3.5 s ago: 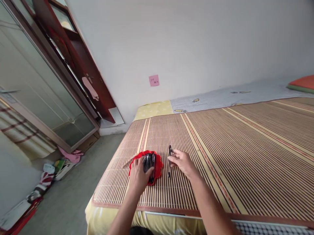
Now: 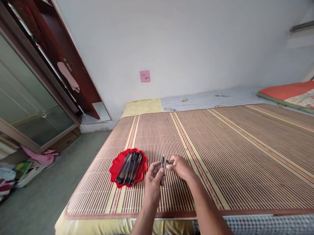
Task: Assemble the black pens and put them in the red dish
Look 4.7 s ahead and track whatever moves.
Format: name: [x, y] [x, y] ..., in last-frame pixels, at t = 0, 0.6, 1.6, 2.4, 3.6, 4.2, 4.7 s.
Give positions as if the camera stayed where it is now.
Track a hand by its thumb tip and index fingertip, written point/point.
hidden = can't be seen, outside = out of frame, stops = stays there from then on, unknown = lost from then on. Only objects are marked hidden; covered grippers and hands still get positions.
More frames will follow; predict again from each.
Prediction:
black pen barrel: [161, 168] [159, 169] [153, 167] [159, 169] [162, 173] [159, 172] [149, 166]
thin pen refill with silver tip: hidden hidden hidden hidden hidden [177, 151] [168, 156]
left hand: [164, 167]/[162, 164] [163, 167]/[159, 164] [157, 165]/[154, 163] [162, 165]/[161, 168] [166, 167]/[162, 173] [165, 170]/[162, 175] [161, 165]/[155, 169]
right hand: [168, 166]/[170, 165] [167, 160]/[169, 162] [164, 154]/[163, 159] [161, 156]/[161, 156] [163, 159]/[161, 158] [182, 144]/[181, 143] [173, 147]/[172, 145]

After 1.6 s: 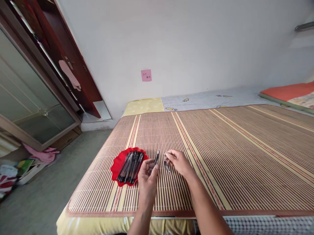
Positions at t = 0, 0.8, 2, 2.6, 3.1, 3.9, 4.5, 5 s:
black pen barrel: [155, 166] [160, 168] [163, 173] [160, 171] [150, 165] [153, 167] [156, 168] [155, 171]
thin pen refill with silver tip: hidden hidden hidden [178, 150] [169, 155] [169, 157] [172, 163] [172, 164]
left hand: [158, 164]/[155, 162] [163, 165]/[162, 167] [167, 166]/[164, 172] [166, 169]/[163, 174] [162, 165]/[157, 168] [165, 167]/[161, 171] [159, 165]/[156, 166] [154, 161]/[160, 167]
right hand: [165, 153]/[164, 158] [163, 155]/[163, 156] [165, 158]/[163, 157] [183, 144]/[182, 142] [174, 146]/[173, 145] [174, 147]/[172, 146] [170, 150]/[171, 149] [169, 151]/[170, 151]

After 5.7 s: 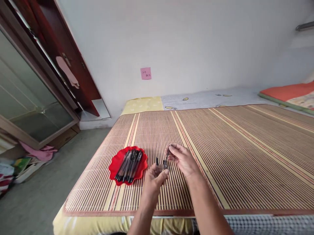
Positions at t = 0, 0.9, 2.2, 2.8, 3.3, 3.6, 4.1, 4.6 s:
black pen barrel: [157, 167] [158, 167] [151, 168] [152, 167] [153, 176] [149, 174] [153, 169] [153, 170]
thin pen refill with silver tip: [166, 159] [166, 158] [176, 171] [176, 171] [175, 173] [175, 171] stops
left hand: [169, 169]/[165, 172] [165, 166]/[166, 171] [154, 162]/[152, 163] [152, 160]/[155, 160] [151, 160]/[149, 166] [151, 159]/[152, 166] [154, 162]/[151, 167] [153, 161]/[154, 168]
right hand: [169, 147]/[167, 147] [168, 149]/[168, 148] [170, 160]/[174, 163] [171, 162]/[174, 164] [170, 162]/[174, 164] [173, 158]/[175, 163] [174, 162]/[177, 164] [175, 155]/[179, 160]

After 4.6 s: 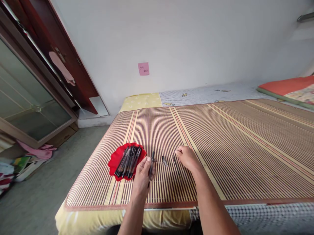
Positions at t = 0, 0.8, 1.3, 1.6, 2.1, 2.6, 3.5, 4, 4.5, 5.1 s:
black pen barrel: [152, 165] [161, 164] [157, 163] [158, 162] [159, 161] [161, 163] stops
thin pen refill with silver tip: [176, 165] [176, 165] [176, 165] [176, 165] [175, 159] [180, 141] stops
left hand: [152, 157]/[153, 163] [165, 164]/[160, 167] [159, 159]/[160, 163] [161, 161]/[157, 166] [161, 160]/[160, 165] [162, 161]/[164, 165] stops
right hand: [174, 150]/[177, 156] [163, 153]/[163, 154] [166, 149]/[166, 152] [175, 154]/[179, 158] [170, 146]/[173, 149] [190, 131]/[189, 132] stops

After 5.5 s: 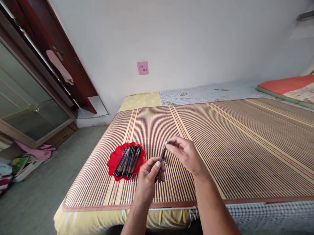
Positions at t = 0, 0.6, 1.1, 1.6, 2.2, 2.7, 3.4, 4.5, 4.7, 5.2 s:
black pen barrel: [160, 163] [162, 166] [163, 166] [162, 164] [156, 161] [146, 159] [151, 158] [156, 158] [156, 159] [168, 162]
clear and black pen cap: [165, 161] [165, 161] [165, 161] [165, 161] [165, 161] [164, 158] [169, 142] [162, 145] [162, 145] [170, 146]
left hand: [161, 161]/[163, 161] [164, 162]/[164, 162] [166, 163]/[165, 164] [165, 162]/[164, 164] [157, 160]/[156, 161] [148, 156]/[146, 157] [153, 158]/[151, 159] [158, 160]/[156, 161] [158, 160]/[156, 161] [167, 162]/[169, 163]
right hand: [167, 146]/[164, 144] [164, 148]/[164, 150] [165, 147]/[165, 151] [166, 145]/[163, 149] [161, 147]/[160, 149] [163, 162]/[166, 161] [170, 140]/[170, 138] [162, 145]/[160, 138] [162, 145]/[159, 140] [169, 143]/[168, 143]

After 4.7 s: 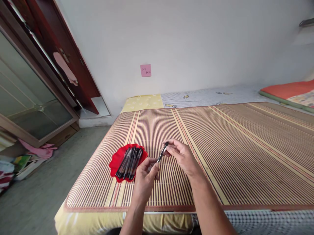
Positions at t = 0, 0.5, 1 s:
black pen barrel: [158, 161] [170, 165] [165, 166]
clear and black pen cap: [165, 148] [173, 148] [167, 153]
left hand: [161, 162]/[159, 163] [170, 165]/[172, 165] [166, 164]/[166, 165]
right hand: [165, 147]/[162, 142] [172, 146]/[171, 145] [166, 150]/[168, 152]

